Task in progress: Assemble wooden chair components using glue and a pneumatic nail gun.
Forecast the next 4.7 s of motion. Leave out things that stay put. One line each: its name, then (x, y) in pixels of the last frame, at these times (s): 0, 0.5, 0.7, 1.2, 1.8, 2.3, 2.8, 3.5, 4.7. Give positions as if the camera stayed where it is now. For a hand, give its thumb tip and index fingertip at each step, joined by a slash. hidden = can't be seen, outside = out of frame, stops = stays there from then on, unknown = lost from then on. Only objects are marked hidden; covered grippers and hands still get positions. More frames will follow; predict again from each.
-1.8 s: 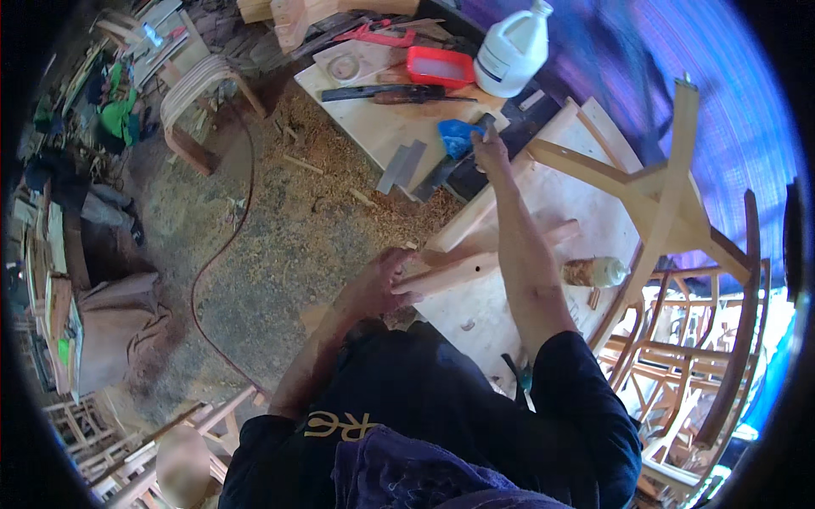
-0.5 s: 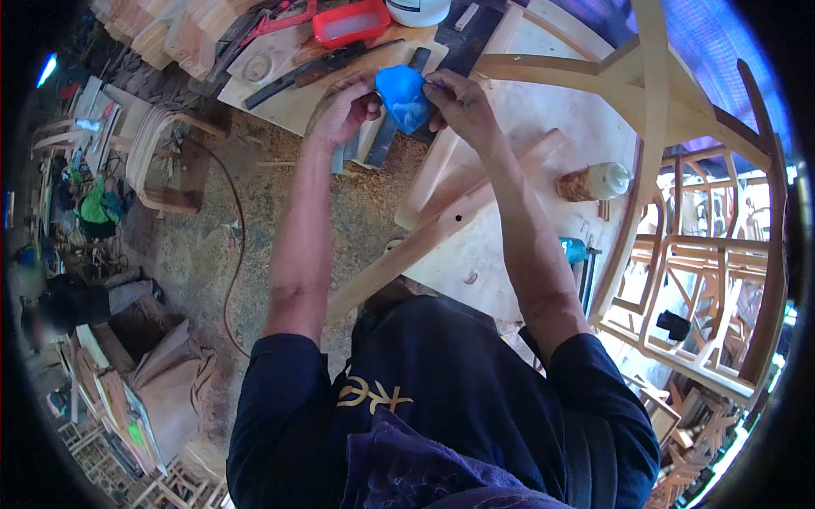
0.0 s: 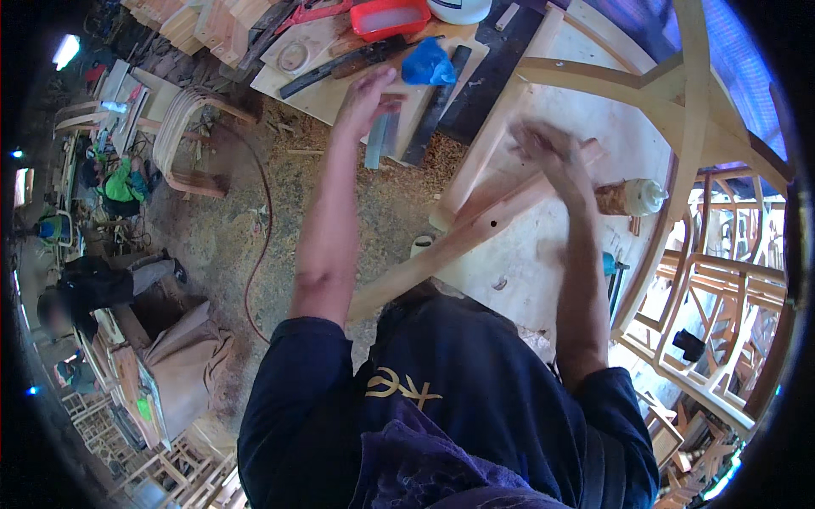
small stained glue squeeze bottle: (629, 197) (629, 197) (629, 197) (631, 201) (636, 226) (579, 212) (583, 199) (577, 187) (539, 203)
gray strip of brad nails: (374, 145) (384, 132) (378, 118) (391, 117) stops
left hand: (389, 69)/(396, 62) (384, 158)/(371, 139) (379, 141)/(366, 125) (454, 251)/(431, 199) (458, 269)/(422, 209) (458, 265)/(425, 204) (465, 265)/(438, 209) (466, 261)/(443, 215) (462, 266)/(428, 198)
right hand: (517, 141)/(514, 126) (645, 257)/(629, 250) (641, 235)/(626, 220) (642, 204)/(616, 189) (636, 229)/(671, 194) (553, 228)/(581, 183) (555, 210)/(589, 166) (569, 196)/(593, 159) (530, 206)/(552, 167)

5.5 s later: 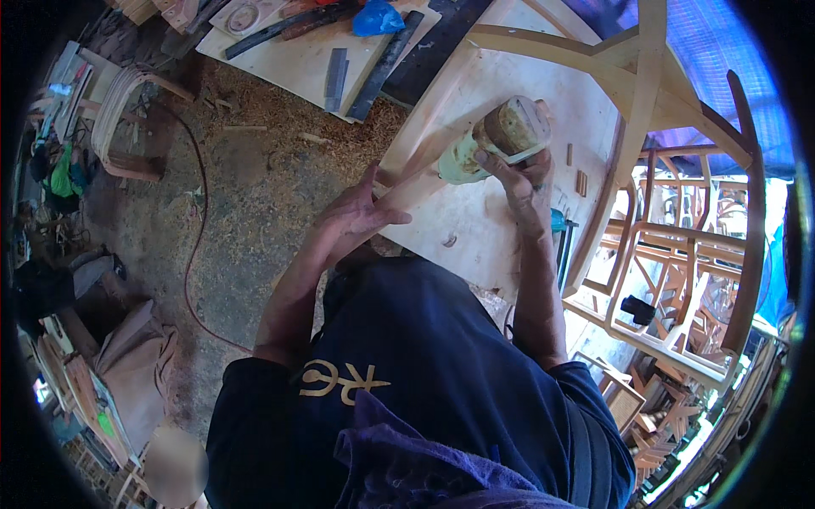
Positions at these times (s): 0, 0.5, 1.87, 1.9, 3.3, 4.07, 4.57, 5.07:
small stained glue squeeze bottle: (494, 141) (492, 142) (510, 139) (510, 141) (489, 141) (493, 145) (517, 149) (384, 78)
left hand: (409, 225)/(368, 163) (406, 212)/(391, 165) (408, 223)/(368, 166) (410, 225)/(367, 167) (415, 224)/(383, 163) (409, 225)/(375, 164) (407, 197)/(382, 129) (420, 112)/(396, 58)
right hand: (480, 155)/(501, 122) (470, 166)/(490, 124) (505, 158)/(521, 125) (505, 160)/(522, 126) (481, 152)/(501, 120) (487, 158)/(505, 126) (546, 128)/(528, 119) (453, 97)/(427, 101)

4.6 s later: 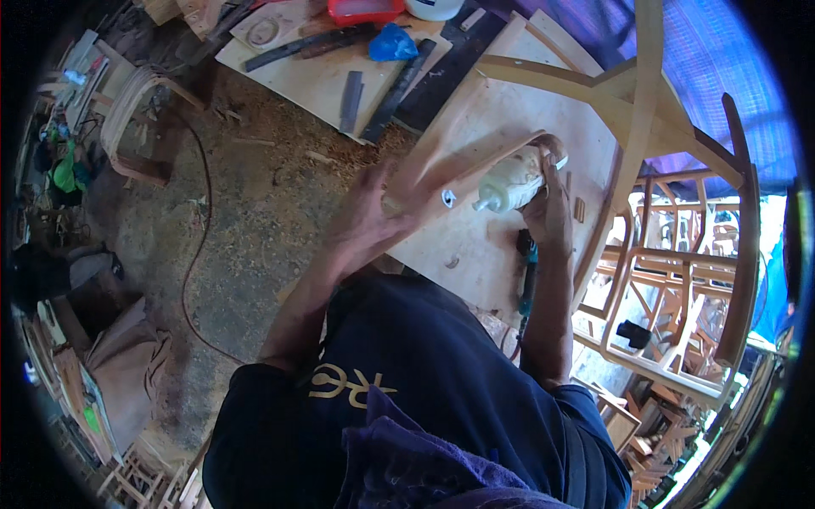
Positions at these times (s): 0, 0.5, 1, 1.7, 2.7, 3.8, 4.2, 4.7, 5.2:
small stained glue squeeze bottle: (520, 178) (407, 109) (330, 32) (327, 40) stops
wooden chair leg with drilled hole: (441, 204) (441, 204) (441, 205) (440, 204) (580, 97) outside outside outside outside
left hand: (413, 221)/(392, 155) (431, 140)/(410, 88) (347, 52)/(329, 36) (386, 241)/(379, 216) (494, 150)/(511, 120) outside outside outside outside
right hand: (546, 158)/(529, 150) (461, 127)/(436, 130) (489, 192)/(468, 158) (488, 176)/(472, 155) (608, 72)/(600, 22) (639, 14)/(640, 7) stops

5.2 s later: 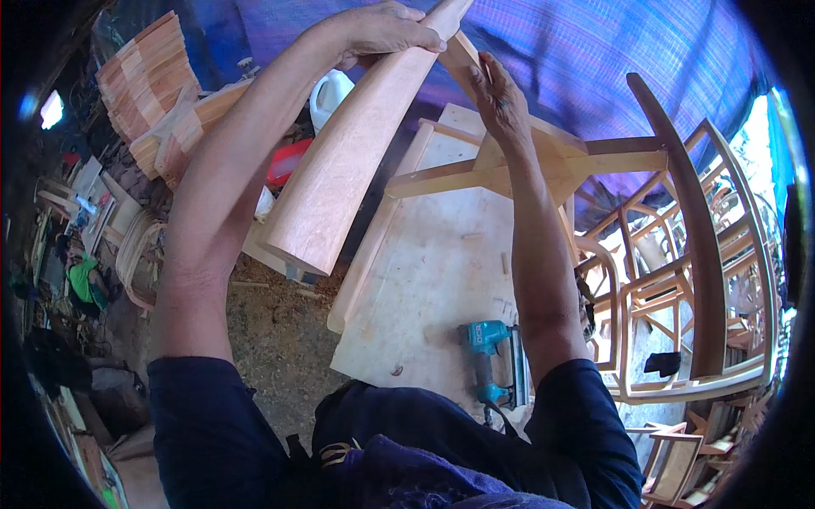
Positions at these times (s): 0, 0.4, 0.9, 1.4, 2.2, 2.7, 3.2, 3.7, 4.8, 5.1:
wooden chair leg with drilled hole: (419, 46) (417, 45) (414, 37) (464, 52) (479, 34) (481, 39) (465, 40) (450, 40) (424, 48) (440, 64)
left hand: (440, 51)/(429, 23) (437, 47)/(423, 23) (422, 11)/(417, 12) (465, 12)/(454, 32) outside/(493, 11) (507, 5)/(512, 27) (497, 4)/(505, 27) (448, 31)/(464, 19) (413, 36)/(439, 63) (434, 36)/(448, 45)
right hand: (472, 68)/(483, 54) (471, 68)/(480, 55) (470, 63)/(477, 51) (409, 95)/(429, 16) (439, 97)/(430, 32) (405, 106)/(438, 36) (383, 119)/(430, 39) (389, 113)/(426, 37) (427, 105)/(429, 40) (456, 70)/(474, 68)

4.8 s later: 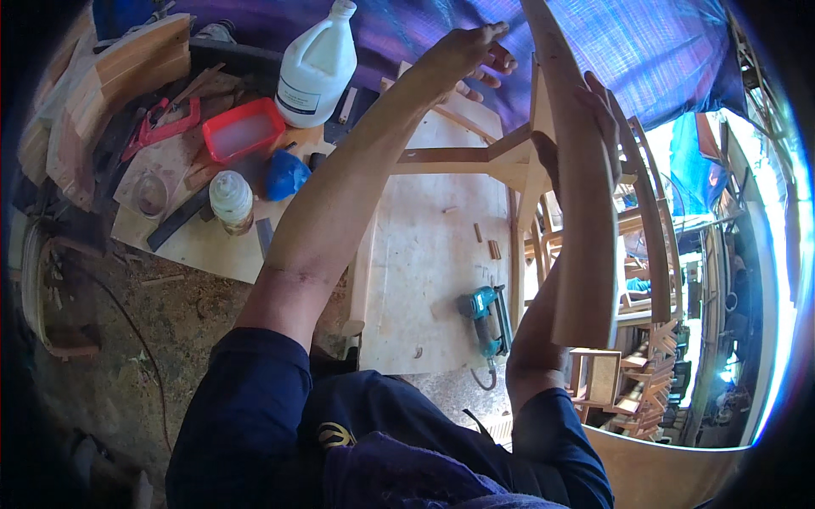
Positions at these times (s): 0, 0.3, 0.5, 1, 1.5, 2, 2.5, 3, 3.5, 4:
wooden chair leg with drilled hole: (563, 79) (548, 87) (532, 83) (520, 83) (494, 56) (587, 102) (620, 149) (600, 153) (575, 159) (532, 172)
left hand: (508, 31)/(511, 63) (530, 42)/(514, 43) (506, 47)/(468, 18) (442, 38)/(428, 31) (409, 59)/(408, 51) (481, 82)/(462, 42) (561, 112)/(554, 48) (564, 111)/(553, 53) (539, 198)/(540, 142) (553, 254)/(542, 214)
right hand: (536, 127)/(580, 83) (587, 120)/(571, 102) (532, 103)/(499, 96) (512, 71)/(492, 83) (486, 48)/(481, 55) (526, 150)/(566, 127) (547, 218)/(577, 204) (544, 219)/(567, 220) (527, 231)/(545, 226) (497, 262)/(527, 238)

